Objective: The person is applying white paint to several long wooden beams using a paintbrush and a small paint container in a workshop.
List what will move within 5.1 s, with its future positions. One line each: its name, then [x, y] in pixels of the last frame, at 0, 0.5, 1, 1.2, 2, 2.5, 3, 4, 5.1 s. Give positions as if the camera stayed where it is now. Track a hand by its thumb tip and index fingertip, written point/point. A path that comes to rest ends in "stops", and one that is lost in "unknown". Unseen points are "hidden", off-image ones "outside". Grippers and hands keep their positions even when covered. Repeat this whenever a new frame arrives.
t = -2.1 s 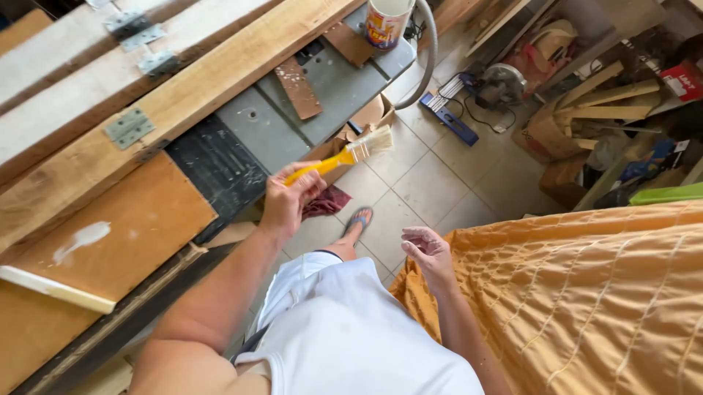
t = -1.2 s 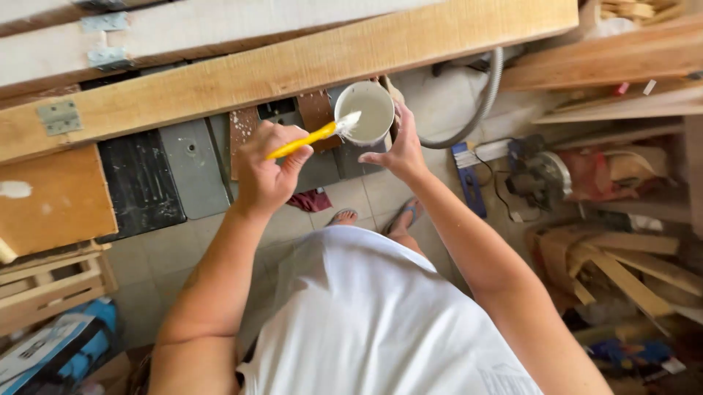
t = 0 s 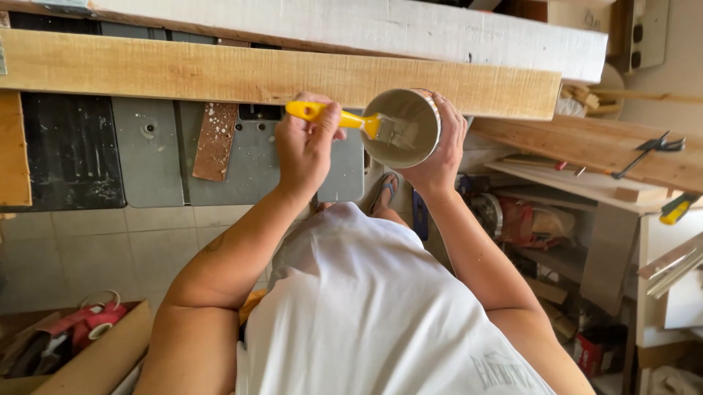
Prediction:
yellow-handled paintbrush: [349, 120] [317, 78] [431, 123] [388, 102] [273, 79] [432, 85] [428, 124] [572, 136] [539, 106]
small open paint can: [402, 128] [481, 66] [550, 83] [564, 80] [584, 87] [585, 84] [577, 94] [572, 105] [672, 80]
left hand: [334, 106]/[339, 111] [298, 65]/[299, 71] [444, 130]/[441, 124] [393, 102]/[388, 102] [278, 72]/[274, 73] [437, 85]/[431, 80] [453, 130]/[447, 131] [606, 123]/[594, 125] [548, 109]/[540, 113]
right hand: [371, 146]/[434, 98] [450, 104]/[513, 48] [504, 124]/[570, 69] [514, 119]/[582, 67] [546, 124]/[595, 76] [545, 122]/[599, 73] [530, 134]/[591, 76] [536, 120]/[588, 77] [616, 114]/[693, 76]

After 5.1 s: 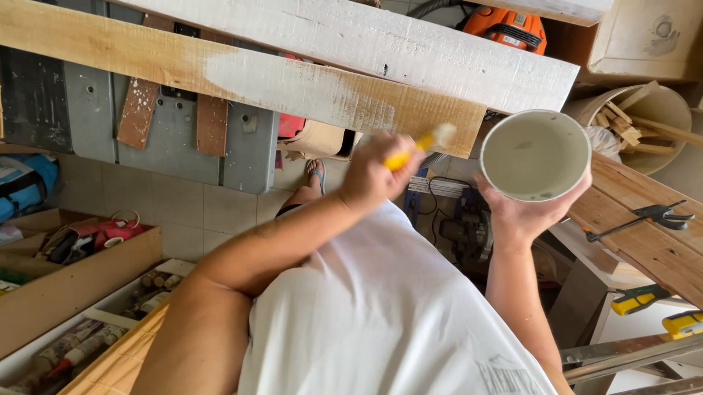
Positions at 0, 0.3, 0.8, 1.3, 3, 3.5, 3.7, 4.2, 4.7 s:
yellow-handled paintbrush: [420, 146] [304, 82] [184, 69] [167, 104] hidden [15, 87] stops
small open paint can: [535, 156] [535, 166] [458, 169] [222, 204] outside outside outside outside outside
left hand: [417, 152]/[409, 155] [309, 96]/[311, 99] [160, 60]/[161, 66] [134, 111]/[143, 109] [19, 311]/[25, 322] outside outside outside outside
right hand: [483, 179]/[580, 156] [483, 187]/[578, 163] [421, 191]/[501, 154] [245, 203]/[263, 179] outside outside outside outside outside

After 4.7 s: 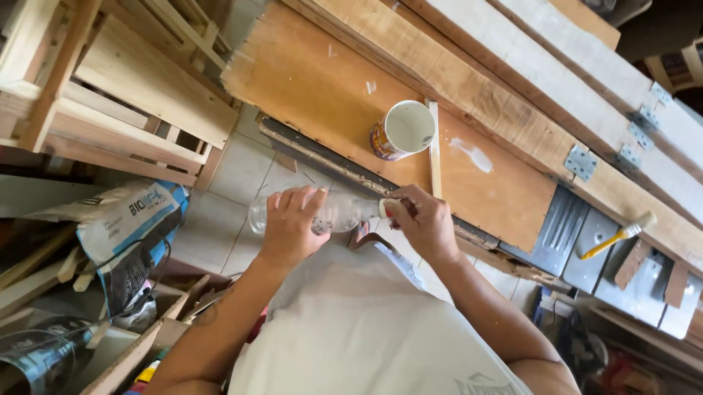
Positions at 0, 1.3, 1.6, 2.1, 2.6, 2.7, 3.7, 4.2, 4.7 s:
clear plastic bottle: [313, 213] [371, 116] [374, 112] [390, 145] [427, 161] [428, 163] outside outside outside
red bottle cap: [393, 208] [488, 148] [486, 154] [470, 150] [455, 135] [458, 137] outside outside hidden
left hand: [323, 230]/[326, 192] [365, 126]/[367, 109] [358, 125]/[361, 109] [356, 187]/[343, 136] [404, 202]/[377, 154] [405, 204]/[380, 154] outside outside outside
right hand: [382, 206]/[388, 200] [479, 152]/[486, 138] [478, 159]/[485, 144] [463, 157]/[469, 140] [453, 141]/[451, 125] [454, 144]/[451, 130] [309, 358]/[295, 322] [316, 363]/[313, 334] [371, 277]/[369, 261]

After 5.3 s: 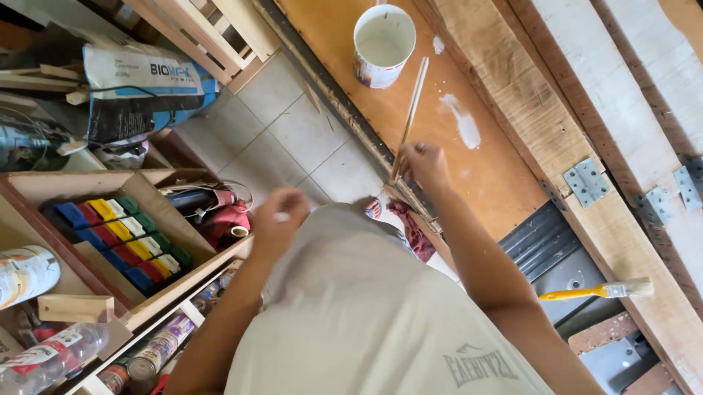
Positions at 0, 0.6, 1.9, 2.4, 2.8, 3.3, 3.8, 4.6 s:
small open paint can: [383, 46] [383, 46] [410, 82] [405, 87] [403, 87] [397, 88] [383, 86] [378, 76]
wooden stirring stick: [411, 116] [364, 19] [375, 4] [387, 16] [396, 24] [406, 33] [353, 20] [316, 23]
left hand: [306, 208]/[297, 194] [306, 50]/[322, 26] [348, 29]/[345, 42] [389, 77]/[381, 85] [394, 70]/[381, 80] [392, 39]/[374, 55] [337, 28]/[329, 46] [302, 35]/[316, 44]
right hand: [401, 151]/[404, 161] [384, 134]/[420, 102] [383, 101]/[442, 65] [382, 104]/[433, 75] [377, 105]/[433, 75] [374, 109]/[427, 70] [378, 114]/[409, 58] [380, 109]/[393, 43]

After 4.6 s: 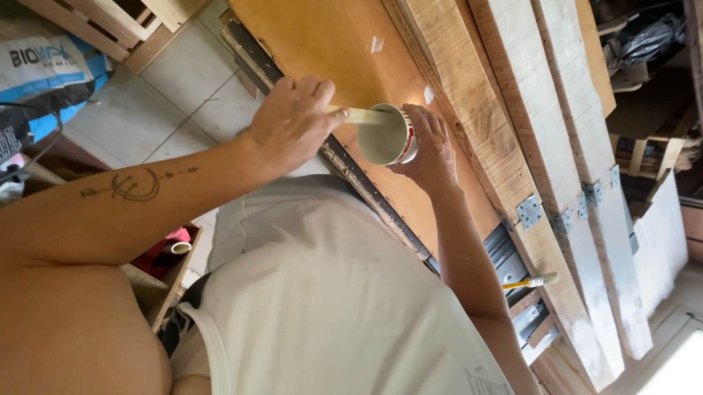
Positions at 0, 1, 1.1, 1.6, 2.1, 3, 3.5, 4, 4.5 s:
small open paint can: [387, 135] [442, 155] [443, 161] [445, 165] [443, 163] stops
wooden stirring stick: [354, 115] hidden hidden [444, 167] [448, 159] [441, 154] [434, 180] [431, 173] [432, 159]
left hand: [329, 117]/[337, 119] [414, 153]/[407, 149] [428, 150]/[421, 146] [443, 173]/[451, 170] [453, 161]/[447, 163] [451, 154]/[444, 157] [441, 179]/[442, 180] [441, 176]/[441, 173] [438, 167]/[439, 171]
right hand: [388, 168]/[406, 108] [387, 167]/[445, 141] [386, 168]/[444, 144] [387, 165]/[440, 147] [385, 170]/[438, 147] [387, 172]/[441, 147] [387, 171]/[439, 150] [393, 174]/[440, 154] [392, 175]/[440, 155]

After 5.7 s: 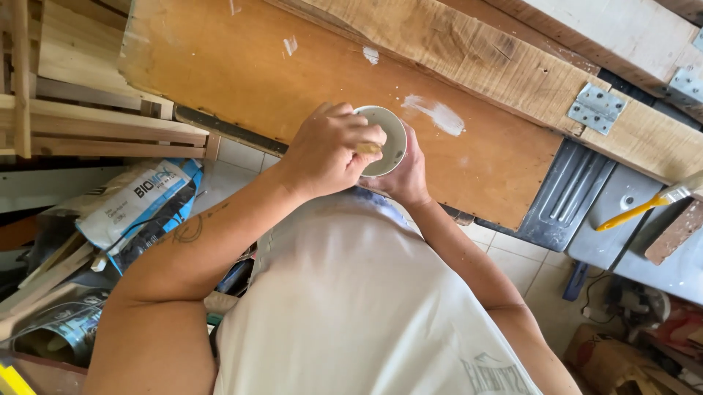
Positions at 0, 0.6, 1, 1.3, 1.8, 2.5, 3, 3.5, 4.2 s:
small open paint can: [378, 142] [373, 140] [360, 139] [355, 140] [356, 139] [376, 134] [373, 137] stops
wooden stirring stick: [370, 148] [345, 156] [334, 167] [320, 163] [323, 151] [342, 161] [338, 158] [335, 167] [330, 163]
left hand: [370, 147]/[376, 146] [365, 156]/[359, 150] [349, 167]/[348, 160] [336, 162]/[331, 154] [338, 150]/[334, 139] [355, 158]/[350, 152] [347, 155]/[346, 153] [352, 162]/[343, 160] [351, 159]/[336, 156]
right hand: [354, 182]/[394, 120] [356, 165]/[392, 111] [349, 164]/[381, 110] [343, 162]/[372, 110] [346, 164]/[375, 110] [355, 162]/[399, 109] [353, 164]/[396, 109] [352, 164]/[396, 110] [349, 165]/[389, 108]

